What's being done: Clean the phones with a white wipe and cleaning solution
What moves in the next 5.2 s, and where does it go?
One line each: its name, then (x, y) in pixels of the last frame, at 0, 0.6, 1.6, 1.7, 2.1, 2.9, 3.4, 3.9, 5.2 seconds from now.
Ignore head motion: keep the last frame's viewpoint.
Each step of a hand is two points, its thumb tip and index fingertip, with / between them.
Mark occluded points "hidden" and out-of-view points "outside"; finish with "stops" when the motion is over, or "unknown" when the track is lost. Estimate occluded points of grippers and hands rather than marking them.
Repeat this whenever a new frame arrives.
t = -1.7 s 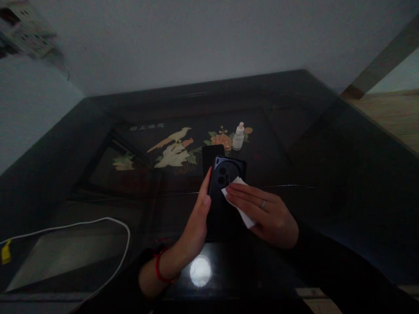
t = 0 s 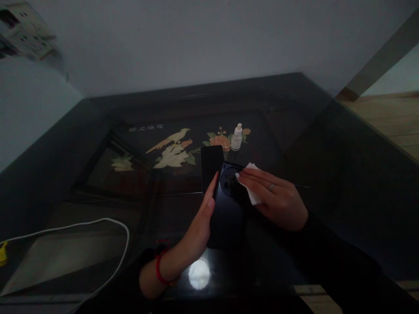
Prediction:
black phone case with charm: (228, 207) (230, 209) (229, 206) (228, 207) (226, 203) (221, 201) (219, 212) (233, 226) (221, 210)
white wipe: (251, 182) (249, 182) (252, 183) (239, 199) (245, 191) (256, 202) (258, 201) (255, 183) (255, 202)
left hand: (210, 195)/(217, 174) (214, 198)/(221, 177) (211, 196)/(217, 175) (211, 194)/(217, 174) (207, 191)/(212, 172) (204, 188)/(206, 174) (209, 192)/(236, 205) (222, 200)/(251, 212) (204, 186)/(237, 189)
right hand: (255, 189)/(235, 179) (252, 191)/(234, 176) (251, 194)/(234, 181) (244, 204)/(227, 193) (247, 199)/(231, 188) (249, 197)/(234, 192) (256, 197)/(239, 191) (257, 191)/(240, 176) (254, 210)/(243, 201)

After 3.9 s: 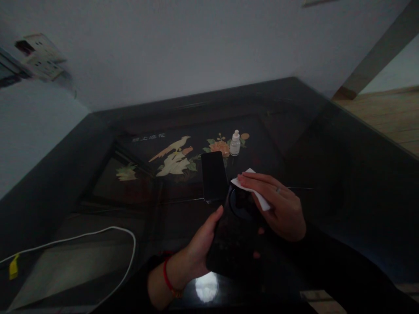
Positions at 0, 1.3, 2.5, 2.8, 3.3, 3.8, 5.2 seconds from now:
black phone case with charm: (234, 232) (222, 216) (220, 216) (219, 213) (230, 217) stops
white wipe: (253, 188) (254, 207) (258, 194) (253, 212) (226, 249) (225, 239) (223, 240)
left hand: (222, 206)/(252, 216) (205, 193)/(236, 195) (202, 193)/(236, 198) (204, 191)/(231, 196) (210, 196)/(240, 205) (209, 194)/(242, 204) (218, 201)/(235, 218)
right hand: (255, 195)/(238, 182) (253, 215)/(242, 206) (256, 203)/(242, 191) (253, 218)/(237, 206) (231, 245)/(213, 235) (229, 246)/(211, 233) (228, 241)/(211, 229)

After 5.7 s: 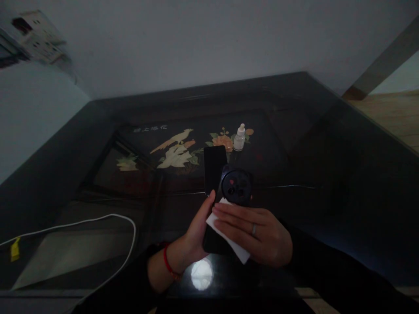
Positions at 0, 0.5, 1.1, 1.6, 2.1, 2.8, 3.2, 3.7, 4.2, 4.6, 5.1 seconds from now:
black phone case with charm: (229, 208) (226, 210) (223, 207) (221, 206) (219, 205) (217, 203) (215, 200) (217, 203) (217, 203) (224, 204) (211, 196)
white wipe: (228, 231) (234, 219) (223, 263) (234, 222) (239, 216) (239, 238) (244, 240) (249, 225) (248, 233) (208, 259) (228, 245)
left hand: (214, 193)/(238, 203) (211, 190)/(243, 199) (209, 186)/(238, 187) (207, 185)/(240, 190) (207, 185)/(236, 187) (204, 183)/(230, 185) (200, 179)/(231, 180) (204, 180)/(234, 185) (204, 178)/(234, 180) (206, 184)/(233, 183) (194, 179)/(225, 176)
right hand: (233, 234)/(215, 221) (237, 229)/(219, 216) (227, 263)/(210, 253) (239, 234)/(220, 220) (243, 230)/(225, 215) (242, 237)/(224, 227) (246, 247)/(226, 236) (248, 236)/(232, 225) (249, 241)/(232, 229) (212, 270)/(194, 255) (228, 251)/(213, 243)

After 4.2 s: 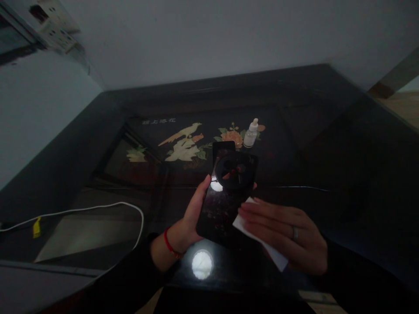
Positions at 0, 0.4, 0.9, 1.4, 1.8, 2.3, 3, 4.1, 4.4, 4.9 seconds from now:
black phone case with charm: (227, 200) (233, 202) (220, 193) (211, 186) (196, 181) (200, 184) (205, 183) (238, 218) (242, 224) (242, 225)
white wipe: (259, 234) (216, 256) (237, 244) (247, 210) (237, 211) (225, 213) (223, 218) (287, 171) (264, 189) (255, 200)
left hand: (213, 174)/(245, 178) (215, 180)/(244, 181) (203, 174)/(236, 173) (190, 173)/(220, 164) (176, 173)/(200, 159) (180, 178)/(206, 165) (189, 181)/(213, 169) (219, 194)/(258, 201) (227, 201)/(261, 207) (230, 202)/(247, 189)
right hand: (260, 242)/(241, 228) (220, 267)/(202, 251) (237, 250)/(221, 240) (248, 220)/(233, 204) (242, 218)/(222, 204) (233, 219)/(212, 202) (233, 221)/(211, 203) (286, 175)/(274, 157) (265, 203)/(248, 182) (258, 211)/(241, 190)

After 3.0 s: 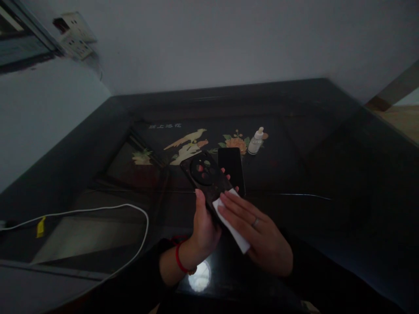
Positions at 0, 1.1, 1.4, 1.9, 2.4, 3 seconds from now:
black phone case with charm: (212, 187) (246, 221) (250, 228) (249, 229) (245, 223) (242, 218)
white wipe: (231, 221) (293, 177) (272, 194) (263, 204) (284, 195) (284, 186)
left hand: (197, 185)/(219, 173) (228, 197)/(265, 205) (236, 204)/(267, 212) (237, 205)/(252, 194) (239, 211)/(242, 190) (225, 193)/(263, 208)
right hand: (241, 224)/(220, 206) (292, 181)/(281, 164) (273, 207)/(256, 186) (266, 214)/(250, 194) (279, 206)/(268, 186) (278, 202)/(266, 181)

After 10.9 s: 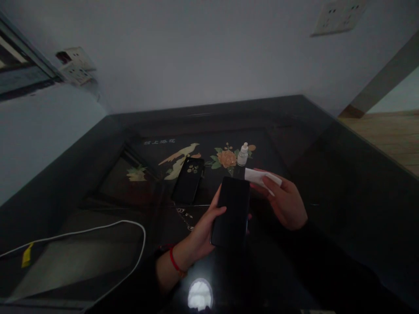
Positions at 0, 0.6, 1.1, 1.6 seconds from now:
black smartphone: (231, 213) (237, 224) stops
white wipe: (263, 180) (245, 195) (241, 198) (244, 195)
left hand: (227, 207)/(223, 185) (220, 203)/(231, 194) stops
right hand: (262, 174)/(255, 171) (248, 206)/(233, 192) (245, 208)/(230, 195) (246, 207)/(233, 192)

